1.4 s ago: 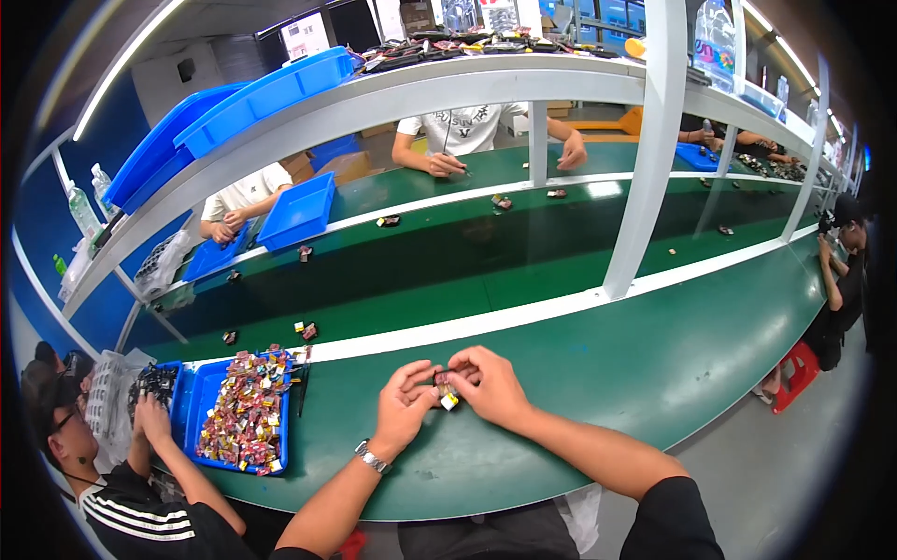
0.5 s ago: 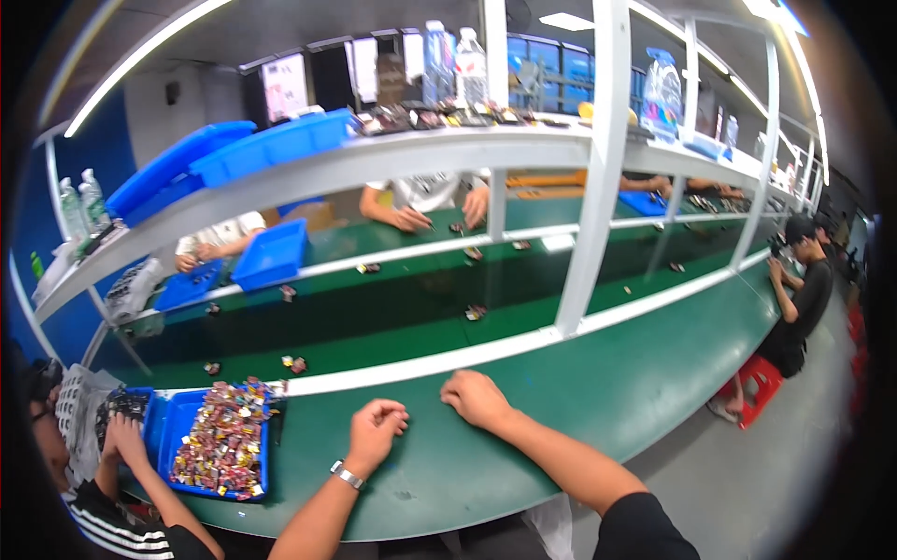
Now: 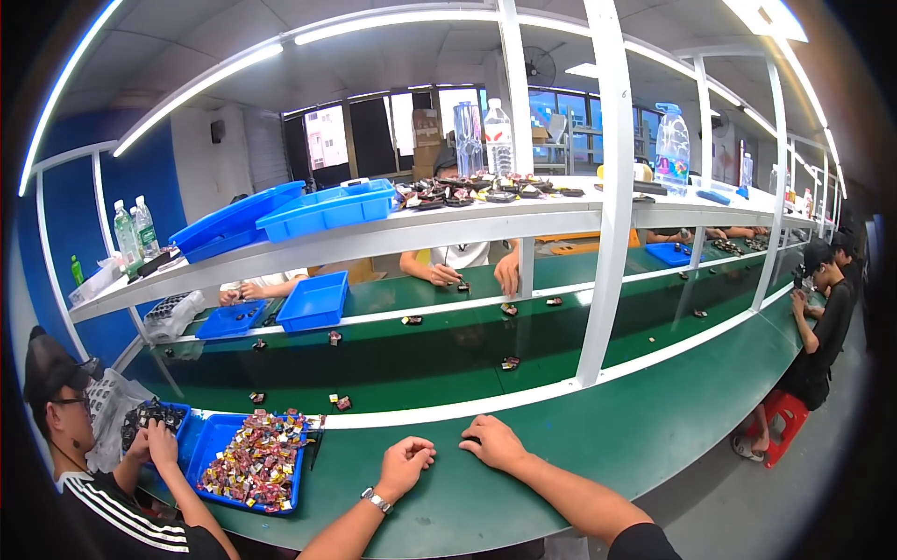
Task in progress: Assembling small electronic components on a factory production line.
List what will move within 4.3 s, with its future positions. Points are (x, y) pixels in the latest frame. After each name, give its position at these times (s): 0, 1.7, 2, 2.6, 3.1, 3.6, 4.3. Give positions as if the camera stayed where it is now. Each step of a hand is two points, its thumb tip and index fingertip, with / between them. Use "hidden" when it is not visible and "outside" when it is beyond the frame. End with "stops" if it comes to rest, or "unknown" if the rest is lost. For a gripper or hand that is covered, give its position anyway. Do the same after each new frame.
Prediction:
small black housing with circuit board and battery: (341, 402) (341, 402) (367, 401) (427, 436) stops
left hand: (427, 450)/(431, 447) (397, 432)/(402, 430) (360, 433)/(363, 430) (419, 433)/(432, 431) (423, 440)/(433, 428) stops
right hand: (464, 441)/(468, 438) (419, 369)/(421, 357) (367, 414)/(388, 395) (441, 450)/(423, 423) (447, 452)/(438, 441) (438, 454)/(436, 451) (435, 448)/(434, 443)

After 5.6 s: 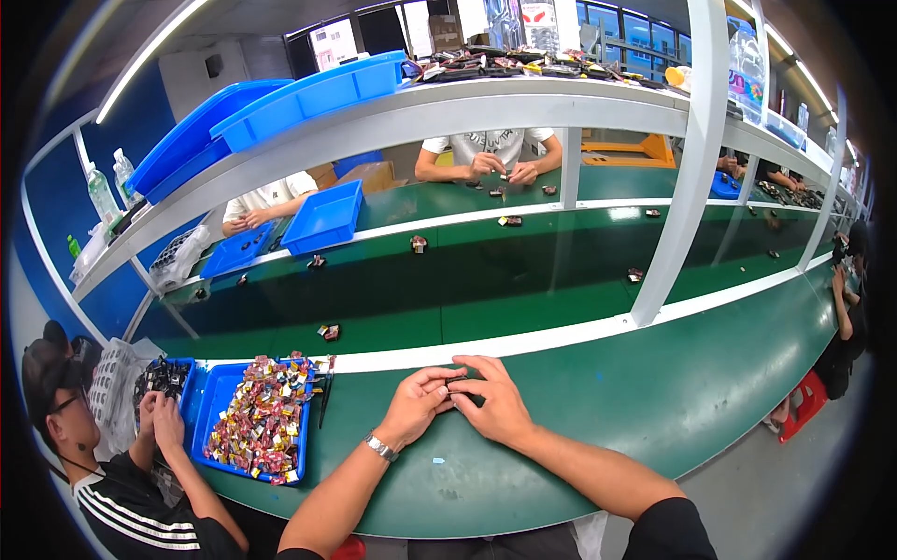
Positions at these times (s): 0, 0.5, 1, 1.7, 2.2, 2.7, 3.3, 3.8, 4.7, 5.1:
small black housing with circuit board and battery: (450, 391) (455, 386) (452, 384) (456, 383) (532, 297) stops
small black housing with circuit board and battery: (329, 332) (329, 332) (329, 332) (329, 332) (329, 332) (406, 361) (454, 385) stops
left hand: (447, 387)/(454, 373) (447, 383)/(452, 369) (447, 383)/(452, 368) (447, 380)/(449, 367) (396, 354)/(395, 352) (398, 350)/(400, 345) (444, 377)/(451, 372) (440, 375)/(447, 361) (448, 389)/(456, 366) (445, 385)/(451, 367)
right hand: (458, 395)/(453, 384) (458, 392)/(454, 380) (459, 387)/(459, 377) (465, 369)/(466, 362) (418, 315)/(424, 294) (427, 370)/(416, 331) (466, 369)/(461, 360) (458, 387)/(452, 372) (460, 389)/(459, 385) (456, 389)/(456, 382)

